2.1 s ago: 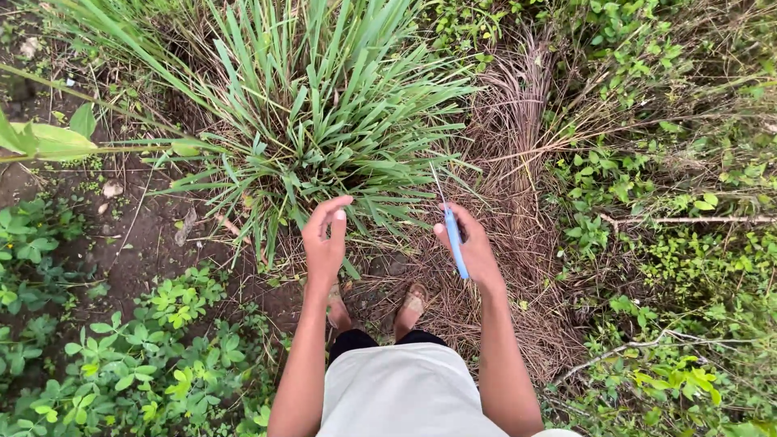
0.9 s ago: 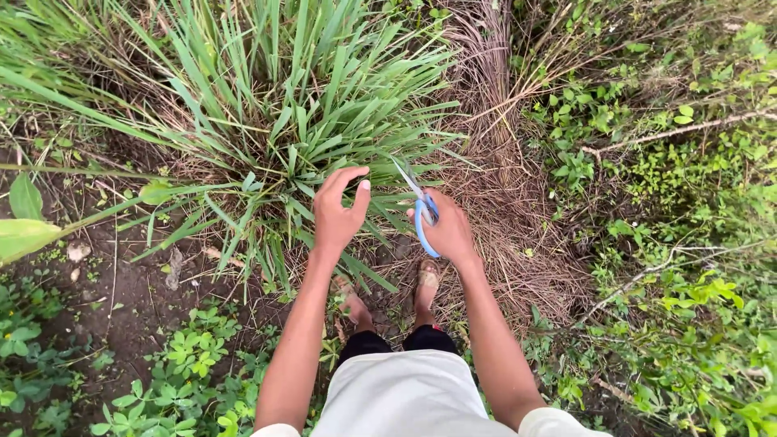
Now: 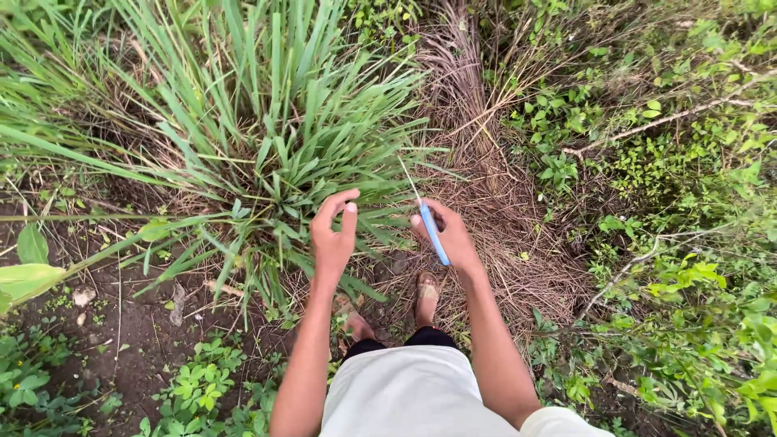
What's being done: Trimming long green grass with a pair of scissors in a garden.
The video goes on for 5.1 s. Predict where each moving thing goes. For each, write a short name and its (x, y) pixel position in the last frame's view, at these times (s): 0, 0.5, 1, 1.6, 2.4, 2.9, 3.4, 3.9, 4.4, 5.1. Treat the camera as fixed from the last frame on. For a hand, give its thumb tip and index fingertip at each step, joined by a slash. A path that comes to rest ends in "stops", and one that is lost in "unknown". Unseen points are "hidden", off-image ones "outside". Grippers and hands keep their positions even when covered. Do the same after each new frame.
blue-handled scissors: (426, 214) (481, 215) (472, 215) (461, 206) (446, 191) (444, 193) (443, 190) (443, 186) (463, 189) (467, 185)
left hand: (351, 206)/(355, 192) (396, 202)/(399, 189) (432, 176)/(433, 164) (428, 166)/(427, 158) (424, 167)/(423, 159) (421, 169)/(418, 159) (421, 169)/(418, 160) (418, 170)/(415, 162) (412, 189)/(412, 178) (394, 211)/(394, 196)
right hand: (410, 222)/(413, 205) (469, 223)/(472, 206) (462, 219)/(466, 216) (453, 212)/(458, 207) (436, 192)/(436, 190) (436, 195)/(437, 193) (434, 191)/(431, 194) (433, 190)/(432, 187) (453, 199)/(451, 183) (456, 196)/(448, 179)

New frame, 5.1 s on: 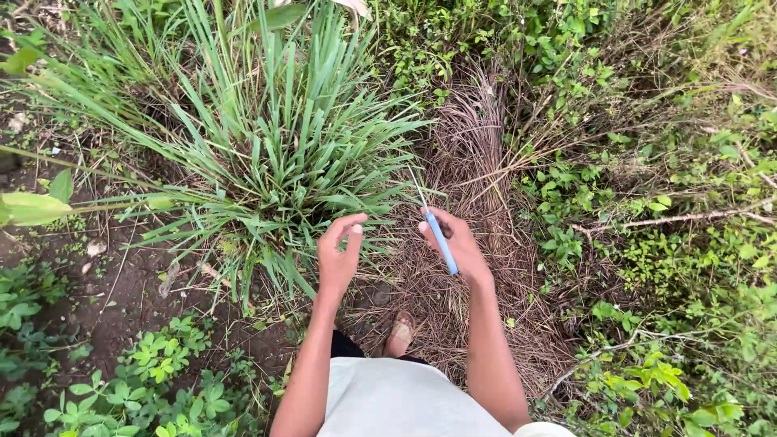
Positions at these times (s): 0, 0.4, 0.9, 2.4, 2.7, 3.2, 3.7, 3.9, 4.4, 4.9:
blue-handled scissors: (432, 221) (416, 209) (434, 199) (417, 161) (417, 164) (417, 162) (417, 161) (420, 163) (421, 185) (409, 219)
left hand: (359, 228)/(363, 215) (349, 213)/(356, 202) (365, 176)/(370, 166) (389, 158)/(388, 149) (389, 157)/(388, 148) (390, 157)/(389, 148) (390, 156)/(389, 147) (390, 156)/(390, 146) (369, 169)/(373, 159) (338, 190)/(346, 181)
right hand: (419, 228)/(418, 212) (401, 217)/(408, 201) (418, 203)/(431, 191) (405, 166)/(417, 156) (406, 171)/(419, 159) (406, 166)/(420, 154) (408, 165)/(418, 157) (410, 165)/(419, 167) (407, 190)/(418, 181) (394, 222)/(403, 215)

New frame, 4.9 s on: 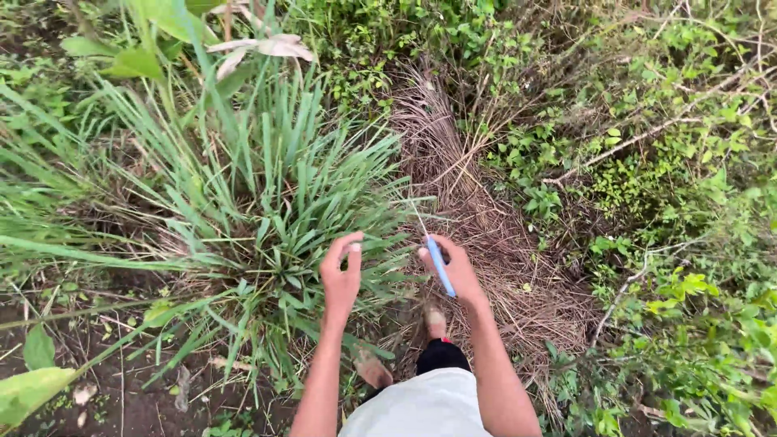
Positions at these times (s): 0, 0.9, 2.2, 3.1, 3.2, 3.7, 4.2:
blue-handled scissors: (431, 245) (452, 219) (436, 203) (436, 222) (427, 227) (364, 248) (313, 252)
left hand: (356, 247)/(360, 235) (387, 219)/(385, 210) (404, 199)/(401, 190) (370, 261)/(366, 248) (362, 273)/(356, 260) (292, 306)/(287, 293) (229, 306)/(223, 292)
right hand: (419, 254)/(422, 243) (442, 226)/(447, 220) (427, 206)/(432, 207) (429, 235)/(422, 222) (421, 241)/(412, 226) (359, 265)/(355, 247) (306, 269)/(311, 242)

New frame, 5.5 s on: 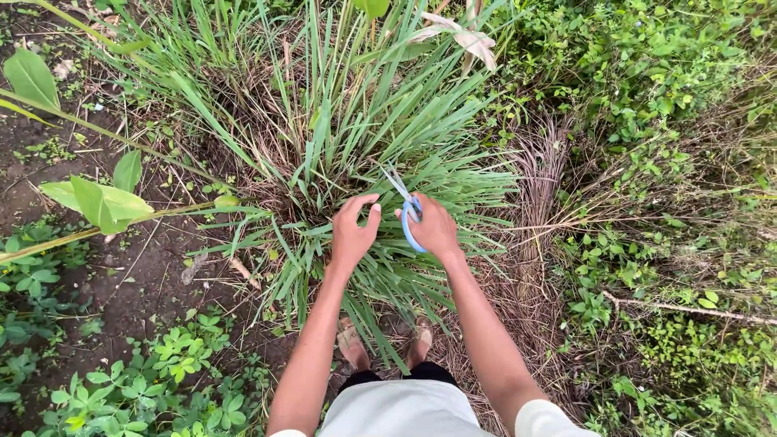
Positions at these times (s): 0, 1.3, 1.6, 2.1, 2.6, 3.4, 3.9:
blue-handled scissors: (408, 204) (513, 253) (523, 259) (530, 244) (510, 192) (499, 183) (452, 219)
left hand: (376, 208)/(375, 195) (430, 229)/(436, 216) (437, 232)/(443, 218) (450, 213)/(455, 200) (472, 183)/(471, 171) (459, 198)/(456, 187) (395, 246)/(393, 231)
right hand: (396, 212)/(412, 200) (499, 258)/(500, 243) (510, 264)/(512, 246) (516, 247)/(522, 231) (501, 198)/(505, 196) (490, 190)/(490, 184) (444, 232)/(437, 215)

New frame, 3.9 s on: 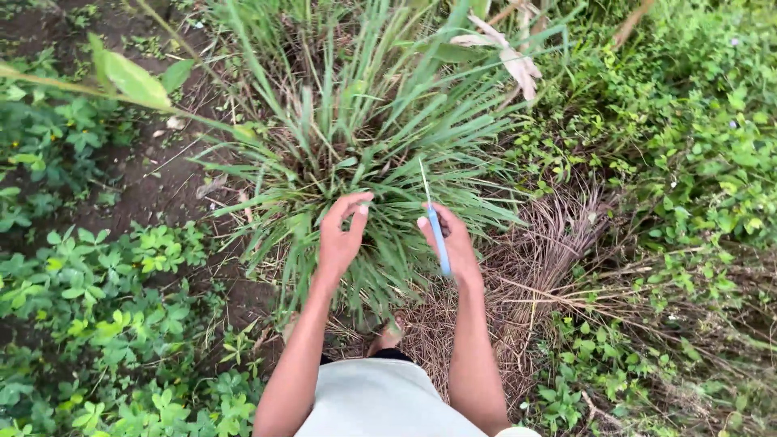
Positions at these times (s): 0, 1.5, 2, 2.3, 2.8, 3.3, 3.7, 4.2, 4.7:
blue-handled scissors: (432, 215) (404, 196) (394, 189) (392, 185) (403, 186) (397, 214) (421, 231) (435, 240) (416, 230)
left hand: (364, 208)/(368, 195) (329, 171)/(331, 159) (342, 168)/(344, 157) (340, 168)/(342, 159) (327, 173)/(332, 163) (306, 187)/(316, 178) (322, 198)/(334, 189) (339, 209)/(350, 200) (314, 202)/(323, 193)
right hand: (418, 222)/(421, 207) (388, 205)/(409, 193) (376, 196)/(405, 179) (374, 192)/(402, 177) (387, 189)/(400, 189) (378, 218)/(392, 204) (404, 234)/(417, 222) (418, 244)/(430, 231) (399, 233)/(412, 222)

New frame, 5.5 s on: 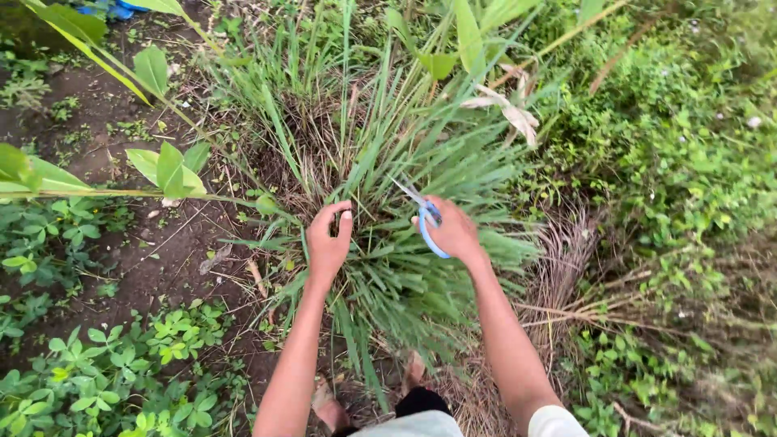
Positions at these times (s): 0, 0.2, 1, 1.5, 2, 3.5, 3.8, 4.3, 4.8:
blue-handled scissors: (424, 210) (413, 200) (400, 191) (399, 238) (431, 279) (413, 281) (411, 263) (412, 203) (385, 191)
left hand: (346, 215)/(347, 204) (353, 208)/(351, 197) (344, 219)/(344, 208) (330, 242)/(336, 228) (337, 280)/(341, 262) (300, 288)/(304, 271) (302, 254)/(305, 239) (335, 209)/(336, 195) (342, 210)/(340, 198)
right hand: (414, 219)/(427, 197) (403, 210)/(414, 192) (389, 198)/(396, 191) (384, 246)/(387, 234) (419, 293)/(421, 269) (401, 296)/(405, 272) (397, 273)/(406, 252) (401, 211)/(412, 200) (378, 199)/(393, 194)

